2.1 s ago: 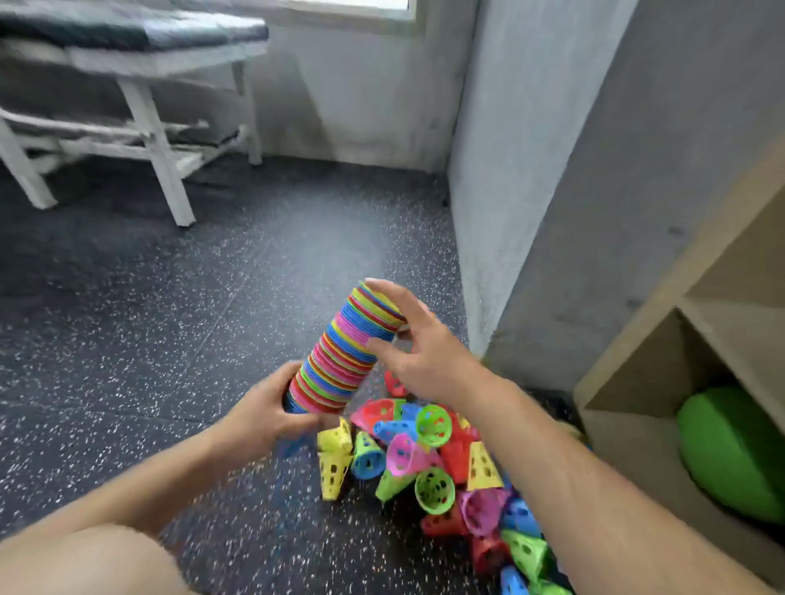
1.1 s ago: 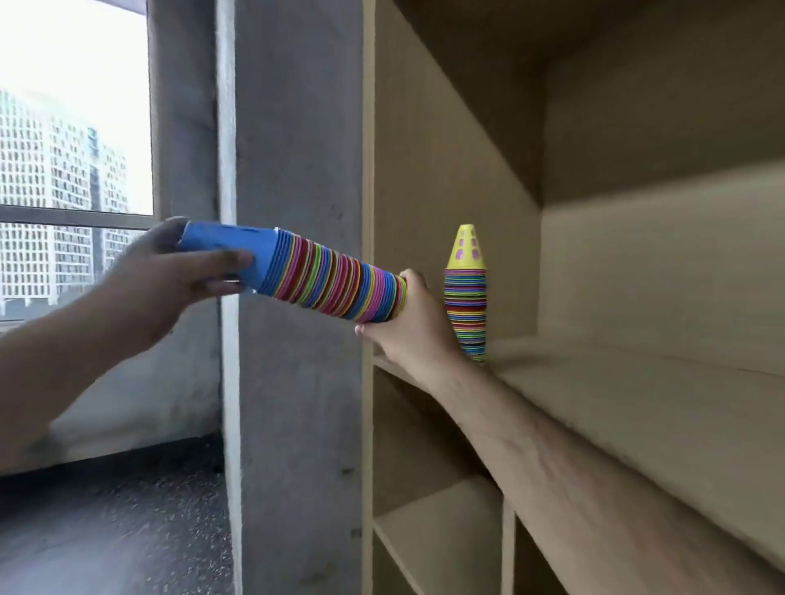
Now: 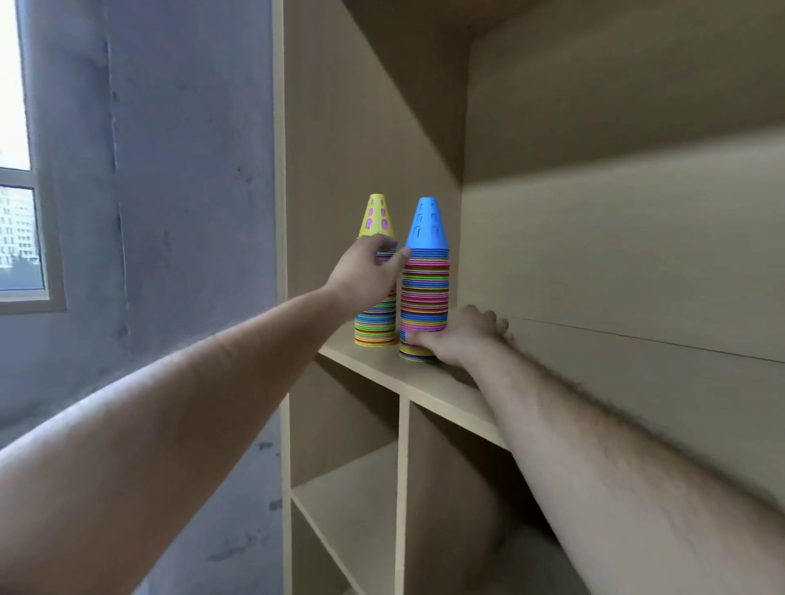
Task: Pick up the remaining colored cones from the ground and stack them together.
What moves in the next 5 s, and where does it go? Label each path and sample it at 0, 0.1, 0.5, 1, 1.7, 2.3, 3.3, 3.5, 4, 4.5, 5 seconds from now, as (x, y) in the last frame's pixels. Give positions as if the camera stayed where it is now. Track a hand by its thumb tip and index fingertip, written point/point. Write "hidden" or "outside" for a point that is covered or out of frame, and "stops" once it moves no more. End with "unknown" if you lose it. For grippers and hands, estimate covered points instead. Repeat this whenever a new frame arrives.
left hand: (410, 248)/(401, 246) (389, 269)/(384, 268) (142, 518)/(138, 518) outside outside outside outside outside outside outside outside
right hand: (401, 329)/(454, 320) (394, 319)/(439, 297) (169, 517)/(182, 505) outside outside outside outside outside outside outside outside

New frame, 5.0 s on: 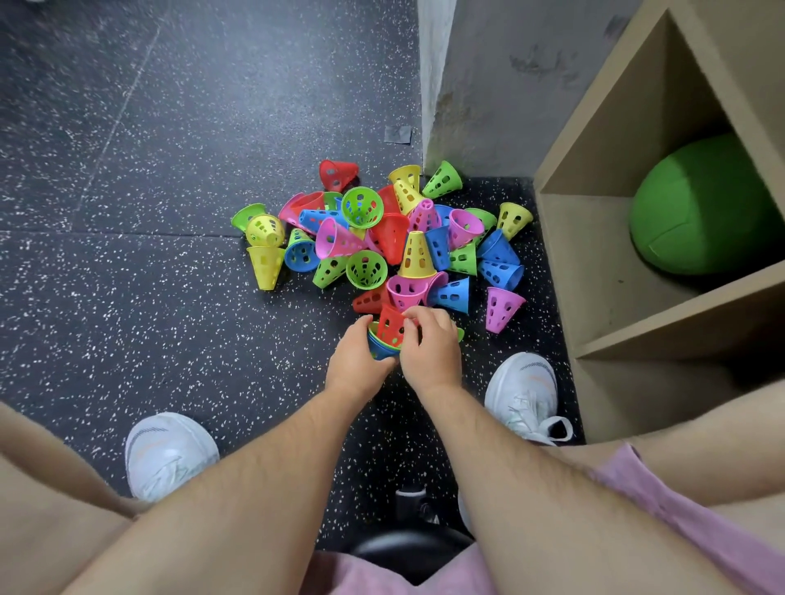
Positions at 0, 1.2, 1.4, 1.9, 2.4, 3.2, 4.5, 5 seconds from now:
blue cone forming the base of a short stack: (381, 348) (370, 356) (375, 359) (366, 351) (339, 317) (340, 338) (336, 344) (334, 342)
red perforated cone: (391, 326) (374, 345) (381, 349) hidden hidden hidden hidden hidden
green perforated cone: (459, 332) (425, 332) (417, 329) (373, 337) (344, 301) (345, 327) hidden hidden
green perforated cone: (365, 270) (365, 270) (365, 270) (365, 270) (365, 270) (350, 299) (346, 331) (340, 329)
red perforated cone: (369, 301) (369, 301) (369, 301) (369, 301) (369, 301) hidden (377, 313) (357, 312)
left hand: (395, 358)/(372, 316) (392, 365)/(360, 324) (401, 369)/(366, 328) (384, 357)/(367, 327) (369, 324)/(339, 293) (367, 346)/(340, 316) stops
right hand: (411, 321)/(403, 316) (443, 338)/(441, 335) (437, 332)/(432, 327) (392, 346)/(384, 350) (378, 299)/(360, 287) (371, 297)/(363, 278) (400, 305)/(396, 297) (378, 298)/(371, 293)

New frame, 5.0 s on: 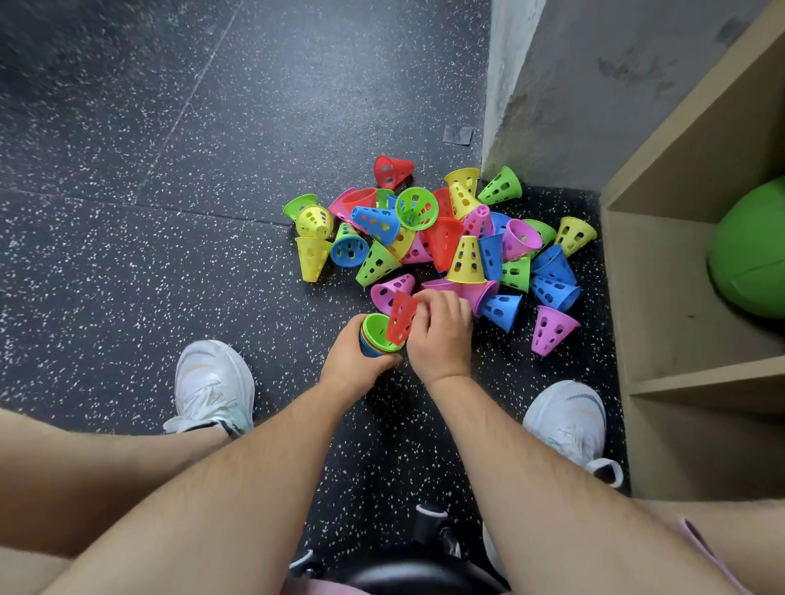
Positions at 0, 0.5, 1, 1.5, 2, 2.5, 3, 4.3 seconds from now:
blue cone forming the base of a short stack: (373, 345) (367, 343) (367, 344) (371, 345) (384, 334) (391, 339) (399, 322) (423, 298)
red perforated cone: (401, 318) (376, 327) (377, 330) (373, 332) hidden hidden hidden hidden
pink perforated cone: (391, 292) (391, 292) (394, 296) (393, 316) (394, 318) (402, 326) hidden hidden
pink perforated cone: (439, 288) (439, 288) (439, 288) (439, 288) (439, 288) (425, 301) (415, 297) (433, 290)
left hand: (405, 359)/(381, 324) (398, 354)/(374, 322) (400, 357)/(375, 323) (398, 361)/(382, 328) (413, 348)/(393, 313) (417, 358)/(400, 319) (425, 333)/(412, 305) (450, 311)/(429, 283)
right hand: (424, 306)/(417, 300) (398, 304)/(391, 296) (394, 297)/(408, 289) (384, 313)/(410, 294) (422, 295)/(431, 271) (430, 305)/(429, 304) (430, 294)/(423, 292) (457, 263)/(484, 243)

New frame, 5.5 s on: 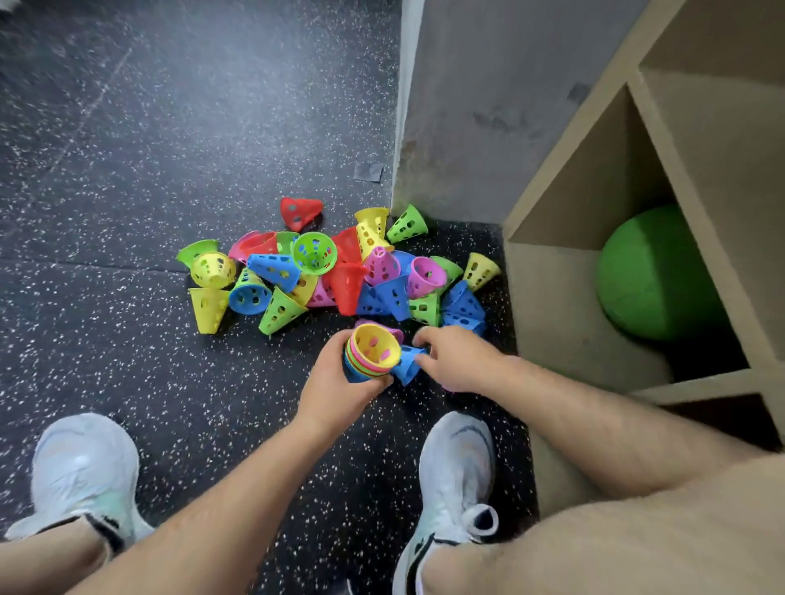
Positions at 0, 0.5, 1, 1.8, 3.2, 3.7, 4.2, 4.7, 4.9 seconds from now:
blue cone forming the base of a short stack: (363, 364) (357, 363) (363, 369) (376, 379) (367, 378) (366, 383) (371, 373) stops
blue perforated cone: (410, 363) (404, 361) (422, 336) (382, 363) hidden hidden hidden hidden hidden
pink perforated cone: (457, 366) (457, 366) (457, 366) (457, 366) (374, 359) (373, 369) (379, 358) hidden hidden
pink perforated cone: (383, 328) (383, 328) (383, 328) (383, 328) (383, 328) (372, 333) (402, 313) (387, 342) (382, 351)
left hand: (389, 383)/(369, 343) (375, 377)/(354, 340) (373, 387)/(367, 348) (398, 395)/(386, 357) (388, 395)/(374, 352) (384, 402)/(370, 357) (391, 392)/(379, 347) stops
right hand: (416, 352)/(414, 344) (404, 354)/(418, 348) (441, 334)/(437, 313) (398, 374)/(390, 365) (395, 357)/(390, 347) (393, 332)/(385, 333) (424, 323)/(420, 303) (399, 355)/(392, 348) (407, 349)/(403, 337)

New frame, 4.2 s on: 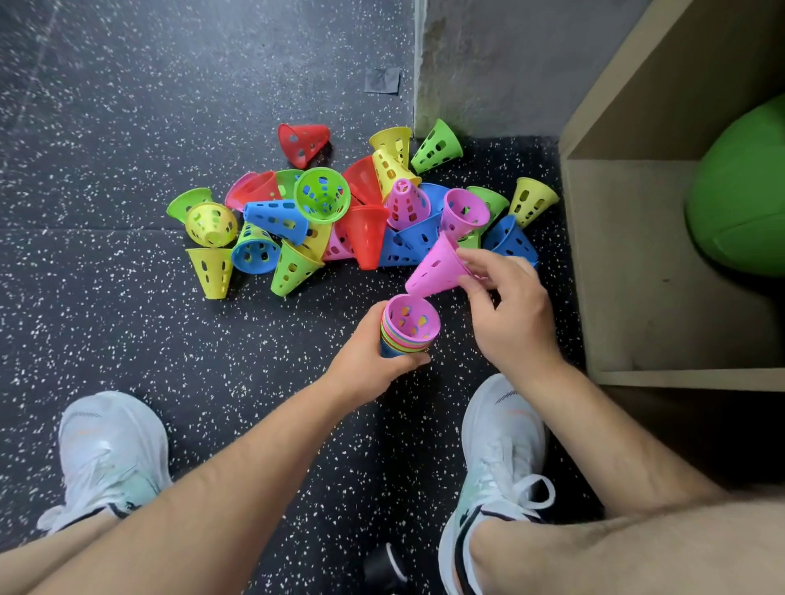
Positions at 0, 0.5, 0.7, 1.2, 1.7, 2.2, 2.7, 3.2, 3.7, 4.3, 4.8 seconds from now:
blue cone forming the base of a short stack: (402, 337) (405, 331) (405, 332) (406, 329) (408, 329) (401, 325) (400, 322) (403, 300) (408, 283) (398, 266) (410, 268)
pink perforated cone: (438, 266) (418, 302) (413, 310) (414, 309) (416, 309) hidden hidden hidden hidden hidden hidden
green perforated cone: (463, 254) (463, 254) (463, 254) (463, 254) (462, 270) (410, 299) (407, 299) (409, 279) hidden hidden hidden
blue perforated cone: (422, 237) (422, 237) (422, 237) (422, 237) (422, 237) (422, 237) (433, 240) (439, 233) (415, 263) (405, 250) (416, 257)
pink perforated cone: (464, 212) (464, 212) (464, 212) (464, 212) (464, 212) (464, 212) (464, 212) (464, 212) (464, 212) (464, 212) (462, 240)
left hand: (427, 358)/(410, 306) (428, 355)/(408, 307) (426, 354)/(406, 306) (426, 352)/(406, 305) (430, 353)/(408, 303) (424, 346)/(403, 306) (423, 345)/(400, 304) (421, 324)/(401, 283) (432, 302)/(406, 267) (411, 298)/(394, 256) (425, 286)/(405, 255)
right hand: (466, 278)/(460, 252) (436, 318)/(427, 309) (446, 310)/(439, 295) (465, 292)/(469, 272) (488, 272)/(485, 253) (440, 313)/(423, 307) (457, 271)/(439, 245) (466, 239)/(461, 234) (430, 287)/(428, 274) (487, 276)/(483, 270) (451, 260)/(472, 250)

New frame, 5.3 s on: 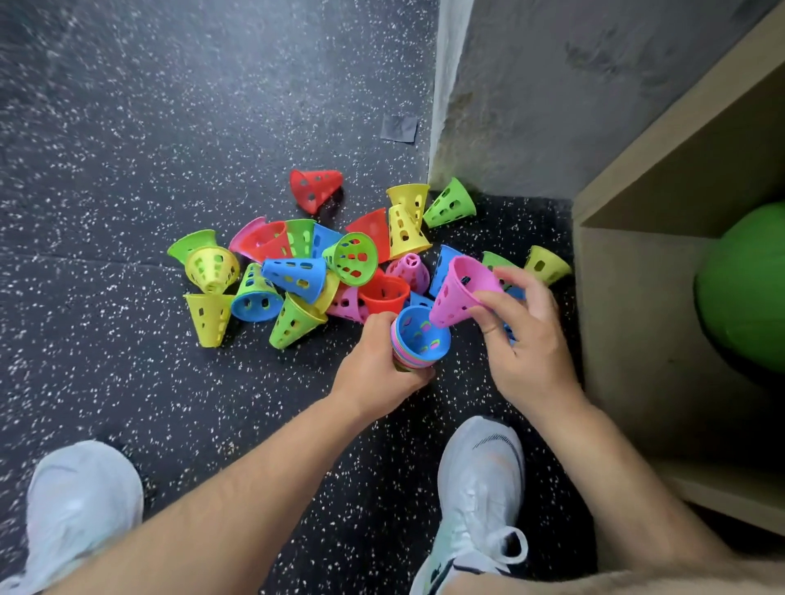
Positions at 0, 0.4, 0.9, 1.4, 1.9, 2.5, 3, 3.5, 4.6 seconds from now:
blue cone forming the base of a short stack: (416, 347) (408, 351) (410, 352) (421, 352) (422, 351) (419, 347) (419, 346) (419, 348) (383, 353)
blue perforated cone: (422, 332) (404, 340) hidden hidden hidden hidden hidden hidden hidden
pink perforated cone: (462, 291) (427, 324) (416, 337) (430, 337) (432, 337) hidden hidden hidden hidden
blue perforated cone: (522, 355) (522, 355) (522, 355) (522, 361) (508, 313) (428, 329) (429, 329) (428, 330) hidden
blue perforated cone: (524, 313) (524, 313) (524, 313) (524, 313) (524, 313) (524, 313) (515, 317) (495, 277) (384, 331)
left hand: (432, 368)/(409, 325) (432, 368)/(402, 320) (427, 376)/(404, 323) (435, 373)/(416, 324) (436, 375)/(414, 325) (436, 372)/(412, 321) (435, 371)/(409, 318) (435, 370)/(410, 318) (407, 379)/(374, 332)
right hand: (478, 308)/(473, 300) (440, 348)/(430, 337) (473, 340)/(472, 323) (526, 349)/(560, 356) (530, 297)/(525, 279) (479, 347)/(463, 325) (518, 345)/(512, 322) (519, 294)/(515, 290) (425, 332)/(402, 306)

